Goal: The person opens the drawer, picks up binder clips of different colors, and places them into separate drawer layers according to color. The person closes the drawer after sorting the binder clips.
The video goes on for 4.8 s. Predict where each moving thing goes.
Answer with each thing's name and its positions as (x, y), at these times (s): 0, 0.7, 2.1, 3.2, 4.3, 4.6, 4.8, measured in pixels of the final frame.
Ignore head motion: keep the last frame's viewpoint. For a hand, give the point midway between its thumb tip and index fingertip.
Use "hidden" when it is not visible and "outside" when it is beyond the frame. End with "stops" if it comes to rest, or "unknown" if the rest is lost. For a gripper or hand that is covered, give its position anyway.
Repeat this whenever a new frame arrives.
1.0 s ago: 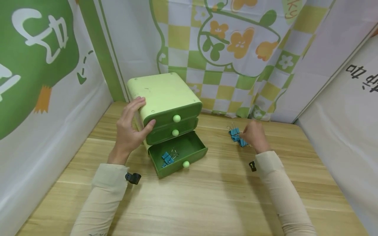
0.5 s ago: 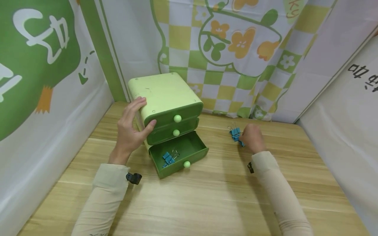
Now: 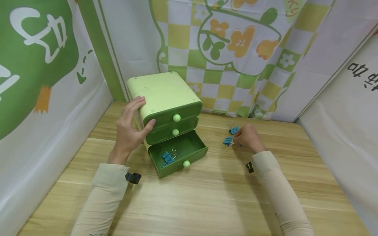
blue binder clip: (229, 141) (215, 149) (187, 147) (173, 154) stops
right hand: (229, 140) (215, 141) (187, 138) (203, 128) (238, 134) stops

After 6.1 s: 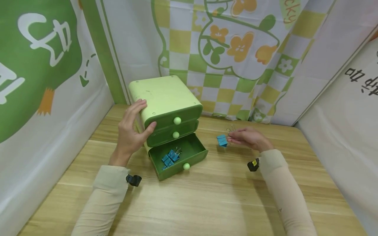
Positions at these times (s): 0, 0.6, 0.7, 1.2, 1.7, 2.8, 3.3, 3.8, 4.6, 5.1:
blue binder clip: (222, 141) (205, 141) (202, 142) (188, 147) (180, 154) (175, 155) stops
blue binder clip: (234, 133) (234, 133) (234, 133) (234, 133) (234, 133) (234, 133) (231, 136) (227, 138) (211, 136) (199, 142)
right hand: (224, 135) (207, 133) (204, 133) (189, 139) (185, 142) (227, 122) (226, 126) (223, 131) (210, 130) (198, 133)

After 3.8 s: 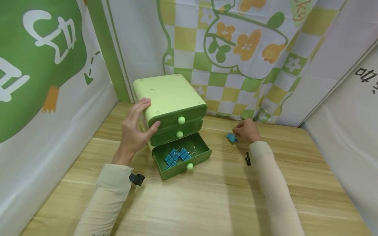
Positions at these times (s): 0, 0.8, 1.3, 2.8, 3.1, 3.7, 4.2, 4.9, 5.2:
blue binder clip: (232, 138) (216, 136) (204, 142) (185, 153) stops
blue binder clip: (258, 142) (258, 142) (258, 142) (258, 142) (258, 142) (258, 142) (258, 142) (253, 141) (247, 139)
right hand: (227, 131) (214, 130) (202, 133) (199, 135) (217, 133) (241, 145) (255, 145) (250, 138) (247, 135)

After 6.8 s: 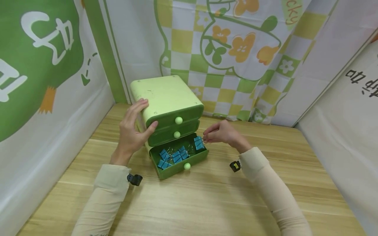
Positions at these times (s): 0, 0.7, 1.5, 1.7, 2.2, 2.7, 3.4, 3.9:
green bottom drawer with round knob: (179, 157) (179, 157) (179, 157) (179, 157) (179, 157) (178, 155) (174, 150) (172, 148)
blue binder clip: (199, 143) (189, 146) (187, 153) (187, 153) (187, 153) (186, 151) hidden hidden
right hand: (199, 136) (190, 145) (196, 143) (193, 152) (186, 172) (184, 168) (176, 158) (174, 153)

